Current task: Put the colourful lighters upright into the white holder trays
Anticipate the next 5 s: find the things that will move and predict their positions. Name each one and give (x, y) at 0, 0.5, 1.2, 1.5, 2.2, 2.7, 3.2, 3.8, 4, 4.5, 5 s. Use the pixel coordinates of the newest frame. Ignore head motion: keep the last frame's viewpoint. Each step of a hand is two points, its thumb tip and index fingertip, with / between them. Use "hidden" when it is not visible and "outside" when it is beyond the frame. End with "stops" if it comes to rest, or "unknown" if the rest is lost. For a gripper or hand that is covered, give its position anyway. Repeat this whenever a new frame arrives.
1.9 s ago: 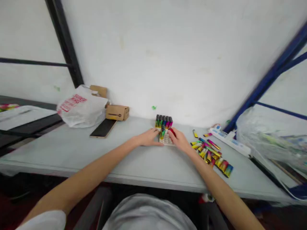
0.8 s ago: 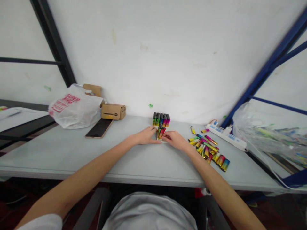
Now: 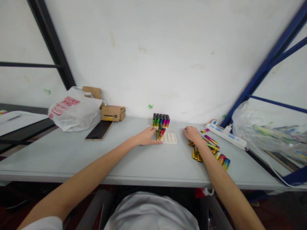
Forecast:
silver and gold lighter: hidden hidden (188, 126) (176, 130) (178, 129) (176, 130) (170, 132) (164, 134) (160, 137) stops
magenta and gold lighter: (205, 131) (205, 131) (205, 131) (205, 131) (205, 131) (205, 131) (205, 131) (205, 131) (205, 131) (205, 131) (197, 129)
left hand: (162, 143)/(159, 133) (163, 136)/(159, 133) (162, 141)/(160, 133) (161, 145)/(160, 132) stops
right hand: (184, 130)/(185, 130) (185, 131)/(186, 128) (187, 127)/(185, 123) (173, 124)/(170, 122) (178, 120)/(179, 132) (174, 123)/(177, 133) (168, 126)/(167, 132) (161, 133)/(164, 138) (157, 135)/(164, 138) (185, 123)/(186, 123) (188, 128)/(188, 129)

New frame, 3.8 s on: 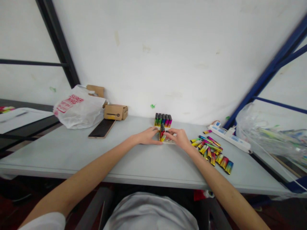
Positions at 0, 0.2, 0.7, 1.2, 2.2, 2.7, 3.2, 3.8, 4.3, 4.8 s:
silver and gold lighter: (166, 134) (162, 137) (161, 136) (161, 136) (161, 136) (159, 136) stops
magenta and gold lighter: (208, 132) (208, 132) (208, 132) (199, 129) (182, 125) (181, 128) (177, 129) (176, 128) (169, 131) (167, 131)
right hand: (164, 133)/(167, 138) (159, 135)/(166, 138) (188, 124)/(189, 124) (190, 129)/(190, 130) (178, 123)/(177, 128) (175, 125)/(180, 133) (171, 127)/(175, 134) (170, 127)/(172, 132) (168, 129)/(169, 135) (166, 132)/(167, 134)

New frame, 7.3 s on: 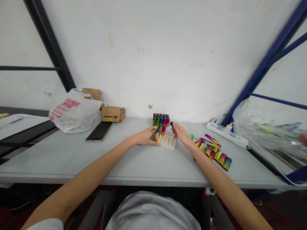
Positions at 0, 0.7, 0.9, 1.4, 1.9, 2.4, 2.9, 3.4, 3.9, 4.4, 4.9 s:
blue and gold lighter: (173, 128) (167, 130) (166, 130) (165, 133) stops
magenta and gold lighter: (212, 139) (212, 139) (212, 139) (212, 139) (212, 139) (212, 139) (212, 139) (196, 131) (187, 123) (170, 132) (170, 133)
right hand: (173, 122)/(169, 129) (165, 131)/(165, 130) (164, 132)/(165, 131) (165, 132)/(165, 130) (166, 131)/(165, 127) (170, 127)/(169, 125) (193, 130)/(198, 127) (197, 134)/(194, 130) (182, 124)/(181, 121) (168, 123)/(169, 135) (163, 132)/(170, 138)

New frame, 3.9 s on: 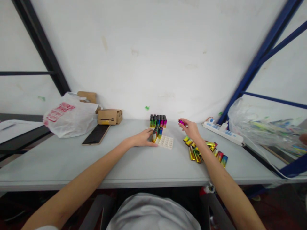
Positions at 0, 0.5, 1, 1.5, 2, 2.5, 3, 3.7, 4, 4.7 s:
magenta and gold lighter: (183, 123) (166, 132) (167, 133) (167, 133) (166, 132) (165, 134) (159, 133) stops
green and gold lighter: (187, 139) (187, 139) (187, 139) (187, 139) (187, 139) (187, 139) (187, 139) (181, 134) (177, 133) (175, 126)
right hand: (179, 124)/(178, 121) (165, 124)/(166, 136) (161, 133)/(167, 138) (162, 134)/(166, 138) (162, 130)/(163, 134) (160, 135)/(161, 137) (158, 137)/(164, 137) (182, 136)/(178, 129) (172, 131)/(171, 129) (170, 124)/(171, 130)

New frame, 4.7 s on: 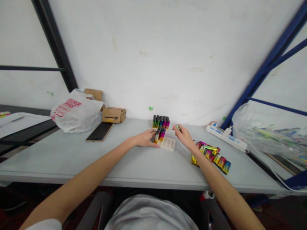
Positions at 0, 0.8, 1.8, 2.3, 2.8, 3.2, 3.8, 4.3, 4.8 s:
green and gold lighter: (179, 128) (171, 135) (162, 138) stops
silver and gold lighter: (193, 144) (193, 144) (193, 144) (186, 141) (179, 137) (177, 137) (176, 131) (173, 132) (172, 134)
right hand: (173, 126)/(174, 131) (167, 131)/(169, 137) (160, 137)/(167, 142) (189, 138)/(194, 137) (174, 134)/(175, 132) (172, 130)/(171, 133) (173, 129)/(177, 136) (168, 131)/(175, 138) (167, 132)/(170, 139)

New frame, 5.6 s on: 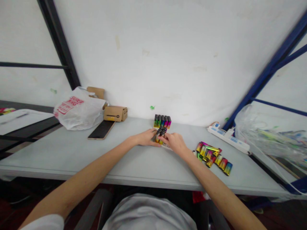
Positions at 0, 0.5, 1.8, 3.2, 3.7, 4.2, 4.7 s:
pink and gold lighter: (205, 144) (205, 144) (188, 135) (189, 131) (180, 121) (181, 130) (173, 130)
bunch of rainbow lighters: (214, 158) (214, 158) (194, 148) (197, 146) stops
right hand: (159, 138)/(164, 141) (175, 128)/(177, 136) (184, 143)/(183, 135) (188, 133)/(187, 132) (178, 122)/(177, 124) (176, 127)/(180, 134) (170, 129)/(171, 134)

